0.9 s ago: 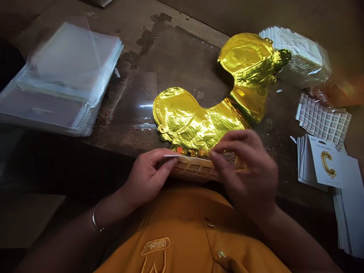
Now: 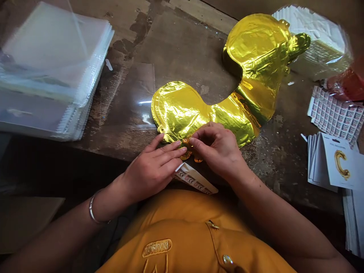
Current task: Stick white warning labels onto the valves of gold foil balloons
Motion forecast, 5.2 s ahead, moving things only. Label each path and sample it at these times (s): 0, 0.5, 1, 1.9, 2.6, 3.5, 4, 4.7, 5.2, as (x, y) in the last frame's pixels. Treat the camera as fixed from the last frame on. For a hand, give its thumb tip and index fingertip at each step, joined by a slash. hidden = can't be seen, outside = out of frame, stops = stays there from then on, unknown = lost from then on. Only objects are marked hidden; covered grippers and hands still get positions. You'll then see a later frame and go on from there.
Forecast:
sheet of white warning labels: (192, 179) (191, 179) (192, 180) (205, 183) (200, 178) (206, 178) (196, 176) (193, 176) (190, 178)
gold foil letter balloon: (222, 118) (222, 118) (222, 118) (231, 112) (232, 82) (259, 59) stops
left hand: (177, 167)/(185, 166) (176, 167)/(184, 166) (178, 166)/(185, 165) (187, 170)/(191, 166) (189, 161)/(191, 161) (191, 166)/(189, 165) (193, 170)/(194, 166) (193, 167)/(192, 170) (196, 171)/(192, 167)
right hand: (191, 139)/(192, 143) (190, 139)/(191, 143) (209, 129)/(208, 125) (201, 119)/(211, 138) (260, 81)/(260, 80) (219, 169)/(222, 174) (199, 165)/(197, 165) (198, 165)/(199, 155) (198, 169)/(194, 166)

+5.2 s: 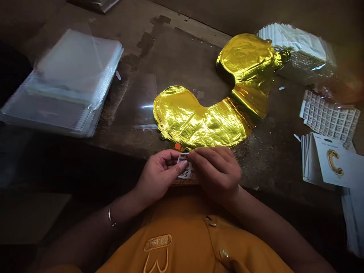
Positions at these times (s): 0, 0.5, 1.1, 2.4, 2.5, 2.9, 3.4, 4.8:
sheet of white warning labels: (185, 169) (184, 170) (182, 171) (193, 171) stops
left hand: (191, 163)/(188, 160) (190, 162)/(187, 160) (190, 160)/(188, 158) (177, 163)/(179, 160) (177, 162)/(179, 159) (177, 163)/(180, 160) stops
right hand: (193, 161)/(188, 158) (192, 163)/(187, 158) (187, 168)/(184, 167) (188, 135)/(190, 140) (188, 135)/(189, 140) (186, 136)/(188, 141) (187, 136)/(188, 141) (197, 130)/(194, 133)

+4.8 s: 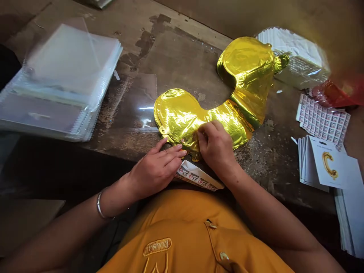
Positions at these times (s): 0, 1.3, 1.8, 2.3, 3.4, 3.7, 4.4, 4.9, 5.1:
sheet of white warning labels: (196, 177) (205, 179) (201, 175) (202, 173) (218, 186) (208, 181) (218, 195) (211, 187) (219, 193)
gold foil letter balloon: (212, 118) (215, 116) (216, 119) (248, 73) stops
left hand: (178, 165)/(184, 162) (188, 164)/(186, 163) (187, 159)/(185, 159) (181, 160)/(184, 161) (176, 164)/(156, 146) (180, 178)/(159, 147) (194, 182)/(189, 173) (182, 181)/(180, 183) (182, 187)/(181, 188)
right hand: (199, 134)/(196, 136) (191, 131)/(202, 137) (199, 147)/(193, 129) (279, 64)/(275, 67) (258, 179)/(250, 174) (248, 177)/(247, 165) (250, 200)/(251, 179) (243, 194)/(244, 190) (248, 193)/(255, 196)

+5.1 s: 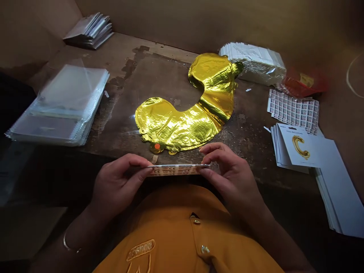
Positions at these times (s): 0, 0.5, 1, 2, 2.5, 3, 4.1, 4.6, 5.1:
sheet of white warning labels: (177, 169) (164, 173) (171, 168) (149, 178) (149, 180) (147, 177) (145, 177) (147, 177) (141, 180)
left hand: (150, 168)/(149, 169) (146, 161)/(140, 163) (165, 163)/(165, 159) (164, 159)/(164, 164) (164, 159)/(162, 163) (160, 154)/(158, 160) stops
right hand: (200, 167)/(203, 168) (192, 166)/(190, 167) (182, 162)/(179, 162) (178, 154)/(174, 153) (179, 160)/(172, 160) (175, 145)/(170, 146) (174, 152)/(168, 153) (175, 152)/(169, 149) (178, 160)/(173, 160)

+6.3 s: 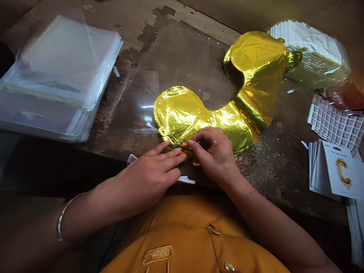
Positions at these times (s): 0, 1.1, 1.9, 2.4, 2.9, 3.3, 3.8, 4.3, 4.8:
sheet of white warning labels: (179, 180) (177, 181) (193, 184) (190, 183) (188, 183) (190, 196) (180, 196) (179, 200) (176, 208)
gold foil letter balloon: (215, 121) (215, 121) (219, 117) (214, 118) (258, 77) (257, 71) stops
left hand: (172, 175)/(176, 181) (170, 177)/(171, 179) (190, 175)/(186, 177) (189, 170)/(185, 175) (186, 167)/(184, 174) (197, 178)/(193, 178) (194, 182)/(190, 184) (197, 181)/(195, 182) (197, 183)/(191, 183)
right hand: (191, 141)/(192, 145) (191, 159)/(183, 147) (199, 121)/(210, 138) (219, 138)/(207, 136) (305, 62)/(311, 50) (210, 180)/(208, 185) (208, 181)/(205, 175) (210, 174)/(207, 175) (215, 191)/(207, 188)

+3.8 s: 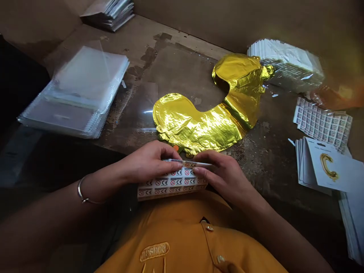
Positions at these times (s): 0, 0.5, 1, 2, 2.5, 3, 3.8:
sheet of white warning labels: (173, 180) (171, 181) (168, 187) (165, 187) (170, 187) (175, 175) (174, 175)
left hand: (183, 167)/(182, 170) (186, 166)/(185, 169) (186, 168)/(182, 169) (184, 164)/(178, 168) (178, 163)/(176, 167) (165, 157)/(172, 159) (165, 157)/(170, 161)
right hand: (196, 167)/(194, 164) (196, 161)/(195, 162) (200, 174)/(194, 171) (196, 171)/(190, 167) (207, 151)/(205, 153) (188, 138)/(188, 141) (184, 138)/(185, 141)

